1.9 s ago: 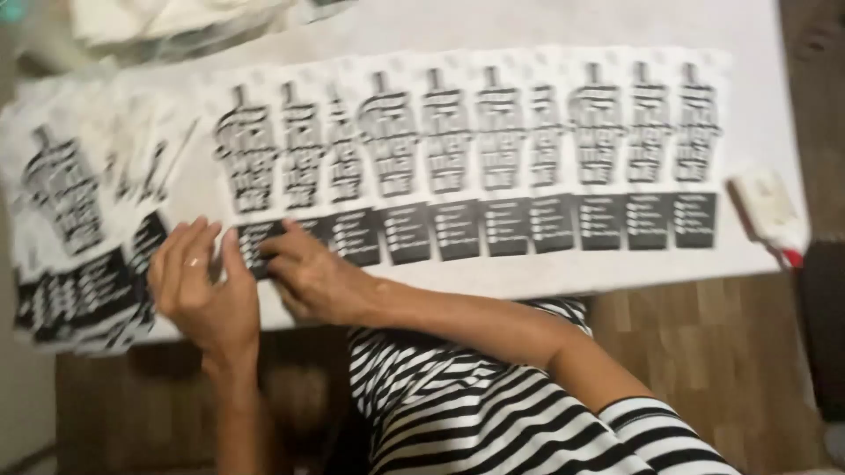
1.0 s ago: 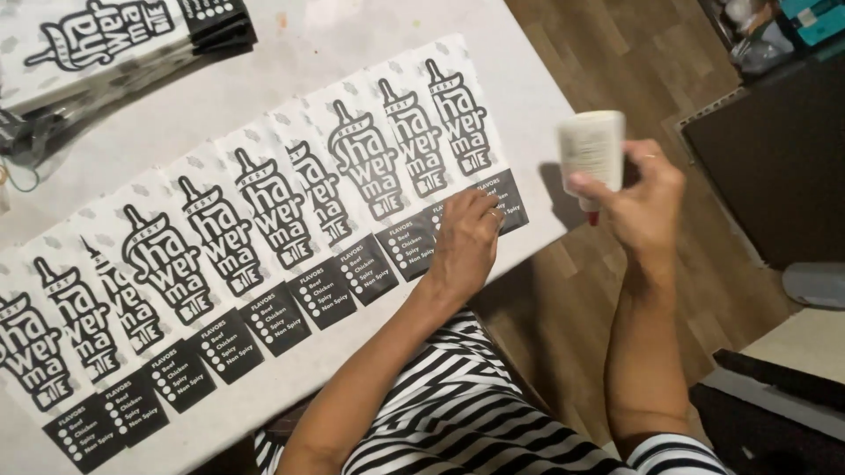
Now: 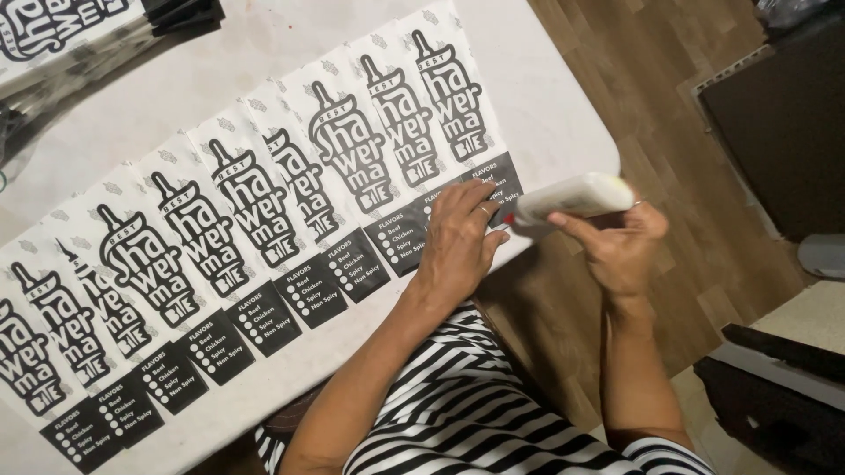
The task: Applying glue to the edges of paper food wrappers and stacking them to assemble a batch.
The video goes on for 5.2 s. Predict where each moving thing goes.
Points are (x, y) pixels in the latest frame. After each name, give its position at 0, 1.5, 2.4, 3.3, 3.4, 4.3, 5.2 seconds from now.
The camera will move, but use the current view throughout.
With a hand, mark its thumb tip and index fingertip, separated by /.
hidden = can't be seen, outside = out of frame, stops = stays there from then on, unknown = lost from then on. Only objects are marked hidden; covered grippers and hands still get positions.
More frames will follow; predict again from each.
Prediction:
white glue bottle with red nozzle: (572, 199) (572, 206) (561, 209) (583, 203) (565, 208) (547, 218) (546, 216)
left hand: (506, 239)/(496, 207) (480, 218)/(493, 216) (477, 217)/(492, 215) (454, 238)/(455, 232) (457, 245)/(454, 235) (458, 251)/(453, 232) (414, 245)/(430, 240)
right hand: (550, 220)/(578, 190) (551, 222)/(576, 199) (545, 221)/(570, 201) (570, 206)/(595, 186) (551, 213)/(577, 191) (535, 227)/(556, 203) (535, 219)/(560, 192)

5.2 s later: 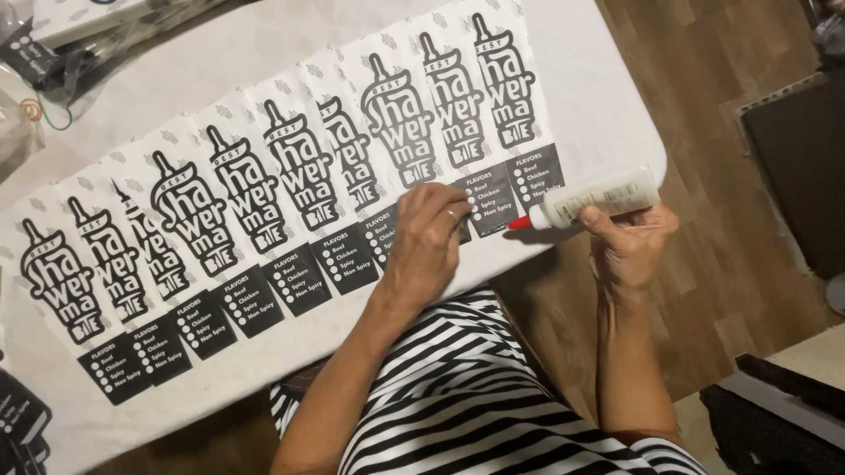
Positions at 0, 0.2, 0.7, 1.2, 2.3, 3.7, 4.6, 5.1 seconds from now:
white glue bottle with red nozzle: (593, 199) (558, 210) (486, 225) (531, 217) (517, 216) (437, 243) (424, 243) (375, 265)
left hand: (454, 218)/(470, 215) (451, 242)/(451, 232) (451, 271)/(449, 231) (448, 249)/(447, 230) (391, 248)/(400, 244) (384, 260)/(394, 255) (354, 294)/(344, 277) (361, 308)/(344, 278)
right hand: (576, 207)/(605, 182) (535, 219)/(557, 198) (475, 243)/(491, 220) (519, 231)/(532, 212) (498, 231)/(516, 213) (431, 262)/(441, 238) (419, 264)/(429, 239) (372, 286)/(380, 259)

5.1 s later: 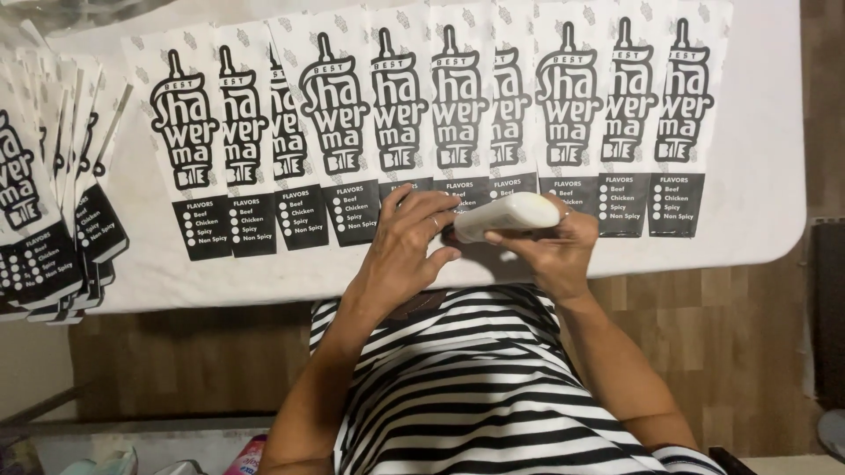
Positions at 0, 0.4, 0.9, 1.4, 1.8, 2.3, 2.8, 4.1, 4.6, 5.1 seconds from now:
white glue bottle with red nozzle: (503, 218) (550, 218) (530, 219) (522, 211) (467, 214) (498, 207) (447, 214) (393, 209) (402, 210) (443, 201)
left hand: (460, 255)/(456, 220) (459, 236)/(456, 221) (438, 222)/(456, 223) (406, 226)/(409, 222) (409, 257)/(407, 225) (410, 243)/(408, 223) (391, 225)/(406, 224) (354, 254)/(347, 225) (346, 235)/(350, 226) (330, 229)/(349, 224)
right hand: (490, 237)/(513, 214) (537, 235)/(560, 212) (520, 236)/(543, 213) (511, 230)/(530, 209) (461, 233)/(481, 206) (488, 228)/(508, 202) (440, 235)/(458, 204) (389, 231)/(402, 202) (395, 230)/(408, 201) (435, 221)/(451, 194)

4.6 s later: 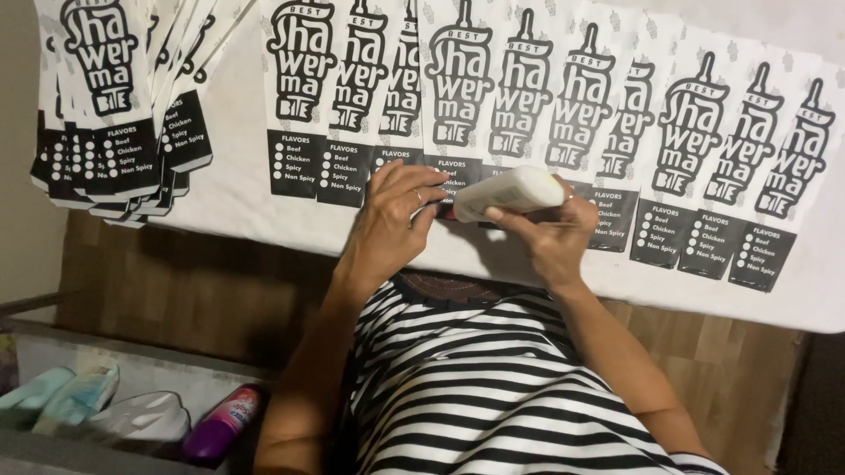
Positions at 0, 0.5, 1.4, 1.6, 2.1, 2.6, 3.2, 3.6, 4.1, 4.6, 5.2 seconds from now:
white glue bottle with red nozzle: (504, 195) (540, 197) (395, 178) (437, 180) (407, 179) (456, 173) (329, 172) (326, 171) (317, 171) (367, 168) (243, 159)
left hand: (435, 207)/(444, 199) (424, 197)/(444, 197) (386, 224)/(384, 191) (385, 216)/(387, 190) (370, 191)/(385, 188) (346, 180)/(362, 177) (327, 217)/(328, 185) (326, 216)/(323, 186) (313, 195)/(324, 186) (295, 187)/(317, 184) (267, 197)/(272, 176)
right hand: (491, 214)/(515, 189) (528, 214)/(554, 192) (411, 202)/(430, 173) (452, 200)/(470, 167) (425, 197)/(442, 163) (465, 192)/(491, 160) (368, 190)/(381, 157) (367, 188)/(380, 154) (358, 188)/(373, 156) (399, 187)/(415, 154) (301, 178)/(310, 140)

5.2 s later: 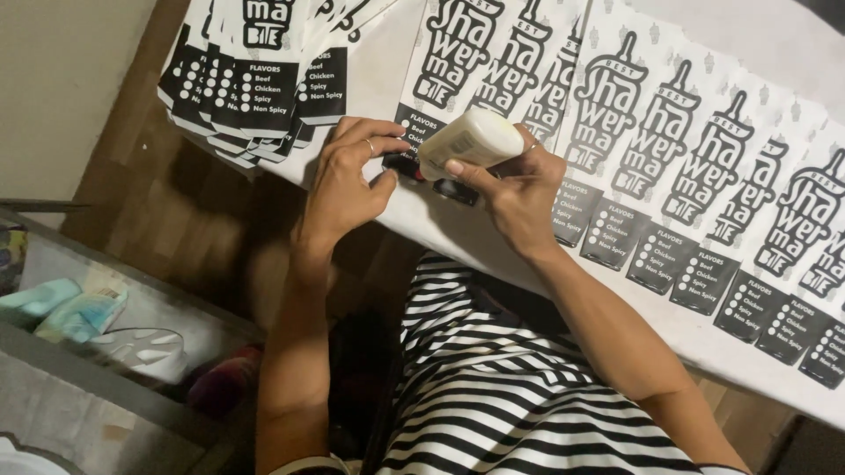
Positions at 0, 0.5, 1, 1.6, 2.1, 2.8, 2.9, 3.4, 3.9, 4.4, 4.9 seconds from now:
white glue bottle with red nozzle: (466, 144) (448, 136) (461, 141) (476, 148) (711, 186) outside outside stops
black-and-white shawarma paper wrapper: (836, 319) (836, 319) (836, 319) (836, 319) (836, 319) (836, 319) (836, 319) (836, 319) outside outside outside
left hand: (390, 174)/(406, 156) (384, 184)/(398, 161) (392, 169)/(404, 155) (375, 169)/(406, 158) (301, 246)/(333, 225) (788, 344)/(803, 333) (796, 339)/(808, 324) (800, 352)/(814, 332) (824, 364)/(834, 350) (833, 365)/(824, 354) (805, 345)/(786, 339)
right hand: (445, 167)/(470, 134) (432, 157)/(452, 124) (445, 162)/(467, 129) (459, 166)/(484, 137) (725, 195)/(723, 165) outside outside outside outside outside (844, 359)/(839, 358)

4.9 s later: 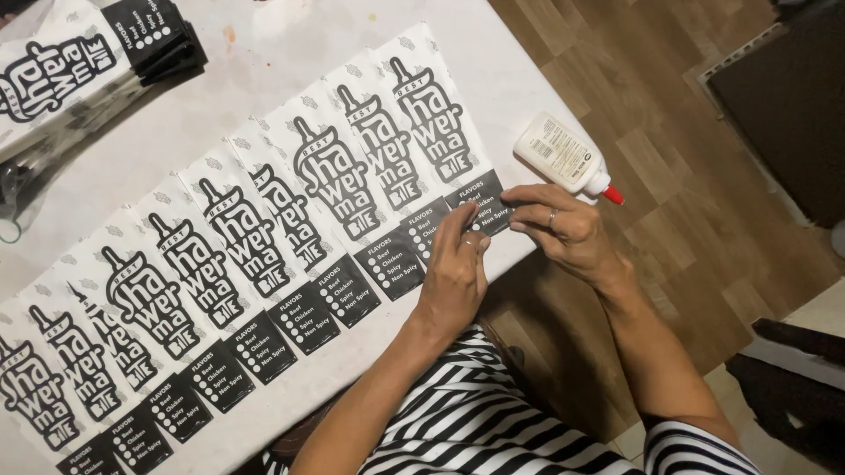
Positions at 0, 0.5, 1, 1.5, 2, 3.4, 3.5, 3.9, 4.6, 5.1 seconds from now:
black-and-white shawarma paper wrapper: (444, 139) (444, 142) (443, 145) (443, 143) (443, 141) (443, 131) (443, 131) (468, 116) stops
left hand: (486, 237)/(481, 239) (483, 234)/(474, 246) (475, 240)/(475, 230) (478, 241)/(471, 226) (488, 234)/(478, 222) (450, 273)/(442, 254) (448, 272)/(440, 254) (449, 270)/(444, 251) (449, 274)/(444, 260) (443, 269)/(440, 266)
right hand: (508, 221)/(507, 221) (503, 220)/(511, 218) (502, 213)/(502, 202) (490, 218)/(502, 200) (500, 213)/(503, 198) (496, 219)/(499, 198) (512, 207)/(508, 191) (502, 209)/(502, 197) (465, 256)/(462, 250) (463, 251)/(467, 247)

